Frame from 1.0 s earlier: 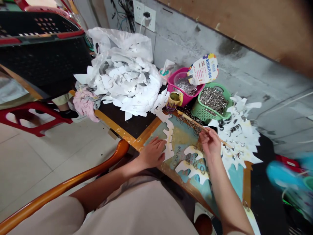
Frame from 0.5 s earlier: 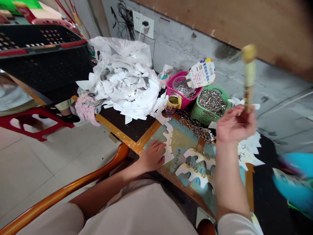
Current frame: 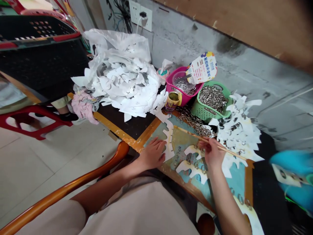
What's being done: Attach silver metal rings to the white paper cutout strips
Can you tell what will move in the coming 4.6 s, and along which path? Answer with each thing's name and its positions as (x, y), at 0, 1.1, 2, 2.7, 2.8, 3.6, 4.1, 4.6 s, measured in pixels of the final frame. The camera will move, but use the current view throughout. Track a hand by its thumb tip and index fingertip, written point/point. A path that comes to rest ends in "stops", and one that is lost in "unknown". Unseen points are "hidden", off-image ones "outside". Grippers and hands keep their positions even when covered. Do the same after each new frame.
long wooden glue brush: (210, 143) (181, 184) (237, 166) (208, 138) (206, 139) (208, 146) (206, 149) (209, 153)
right hand: (209, 139)/(206, 139) (177, 187)/(173, 176) (269, 172)/(223, 156) (212, 136)/(213, 139) (210, 136)/(209, 138) (208, 141)/(205, 141) (207, 145)/(204, 145) (211, 151)/(208, 151)

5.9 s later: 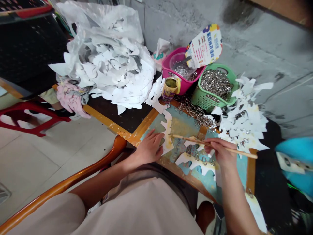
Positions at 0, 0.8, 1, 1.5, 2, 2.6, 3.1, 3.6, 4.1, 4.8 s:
long wooden glue brush: (212, 146) (212, 145) (219, 149) (212, 139) (211, 139) (213, 135) (212, 132) (206, 130) (194, 138) (190, 65)
left hand: (161, 147)/(166, 137) (161, 146)/(166, 137) (160, 147)/(166, 137) (160, 147)/(166, 137) (160, 147)/(166, 137) (160, 147)/(166, 137) (160, 147)/(166, 137) (160, 140)/(165, 129) (162, 122)/(166, 116) (162, 123)/(166, 116)
right hand: (211, 144)/(208, 142) (211, 143)/(207, 140) (216, 146)/(213, 143) (211, 139)/(210, 133) (208, 140)/(209, 136) (213, 137)/(214, 137) (210, 132)/(211, 132) (206, 131)/(206, 130) (194, 140)/(192, 138) (178, 64)/(183, 75)

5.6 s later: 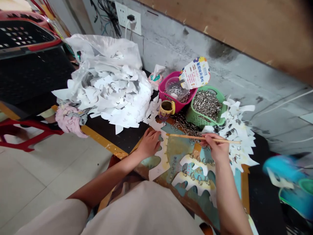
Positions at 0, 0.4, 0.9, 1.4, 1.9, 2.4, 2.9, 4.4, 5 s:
long wooden glue brush: (204, 138) (198, 141) (199, 144) (198, 148) (204, 151) (205, 151) (203, 153) (231, 183) (245, 196)
left hand: (159, 142)/(162, 135) (159, 142)/(162, 135) (159, 141)/(163, 135) (159, 142)/(163, 135) (159, 142)/(163, 135) (159, 142)/(163, 135) (159, 142)/(163, 135) (164, 140)/(166, 137) (178, 133)/(179, 133)
right hand: (206, 137)/(204, 135) (200, 139)/(198, 140) (201, 142)/(200, 142) (198, 149)/(197, 148) (203, 150)/(201, 149) (206, 149)/(204, 148) (206, 149)/(203, 149) (264, 192)/(251, 183) (291, 220)/(265, 203)

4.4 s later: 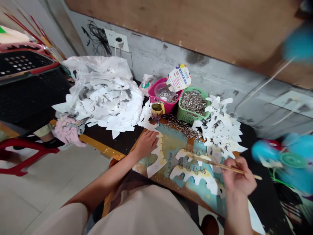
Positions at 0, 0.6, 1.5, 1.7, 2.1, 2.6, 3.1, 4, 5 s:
long wooden glue brush: (221, 166) (235, 176) (226, 165) (246, 177) (244, 177) (245, 178) (244, 178) (223, 182) (225, 180)
silver metal ring: hidden hidden (173, 133) (171, 143) (166, 159) (165, 156) stops
silver metal ring: hidden hidden hidden hidden hidden hidden hidden (173, 137) (170, 146)
left hand: (159, 138)/(160, 135) (171, 130)/(172, 131) (178, 134)/(173, 133) (175, 150)/(172, 143) (170, 159)/(167, 155) (171, 141)/(173, 138) (171, 136)/(175, 134) (172, 140)/(174, 136) (164, 148)/(172, 148)
right hand: (247, 167)/(237, 162) (273, 187)/(252, 177) (263, 176)/(240, 169) (298, 185)/(257, 172) (290, 180)/(257, 171) (291, 185)/(260, 175) (291, 186)/(250, 176) (236, 177)/(218, 178) (252, 180)/(229, 181)

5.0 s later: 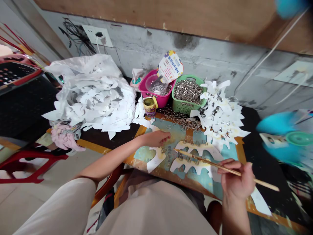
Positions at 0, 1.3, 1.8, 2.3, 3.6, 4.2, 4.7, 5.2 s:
long wooden glue brush: (224, 168) (193, 157) (176, 172) (185, 189) (201, 172) (187, 173) (205, 175) (206, 173)
silver metal ring: (166, 140) (161, 144) stops
left hand: (161, 143)/(170, 142) (153, 142)/(153, 141) (152, 149)/(152, 149) (151, 149)/(153, 147) (154, 140)/(156, 138) (148, 142)/(150, 140) (152, 141)/(155, 139) (161, 135)/(164, 133)
right hand: (252, 166)/(228, 169) (191, 152)/(189, 150) (174, 168)/(164, 161) (184, 184)/(172, 180) (195, 164)/(191, 160) (184, 166)/(176, 164) (200, 168)/(194, 166) (204, 168)/(199, 165)

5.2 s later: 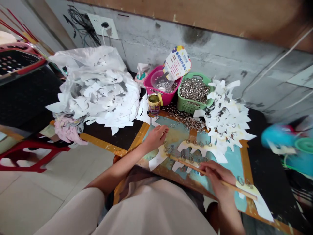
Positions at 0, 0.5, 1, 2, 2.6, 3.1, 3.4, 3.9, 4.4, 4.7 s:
long wooden glue brush: (210, 175) (241, 182) (238, 183) (226, 179) (226, 179) (227, 179) (221, 176) (225, 178) stops
silver metal ring: hidden (180, 118) (178, 119) (165, 133) (164, 135) stops
silver metal ring: hidden hidden hidden hidden (181, 127) (178, 124) (164, 126) (166, 128) stops
left hand: (164, 134)/(168, 132) (179, 122)/(182, 119) (178, 120)/(180, 120) (163, 135)/(165, 136) (179, 130)/(181, 131) (176, 126)/(178, 127) (161, 126)/(164, 129) (164, 130)/(166, 131) stops
right hand: (208, 170)/(204, 166) (245, 176)/(244, 171) (242, 178)/(242, 173) (231, 174)/(229, 169) (231, 174)/(229, 169) (233, 175)/(231, 171) (226, 170)/(224, 166) (229, 172)/(227, 168) stops

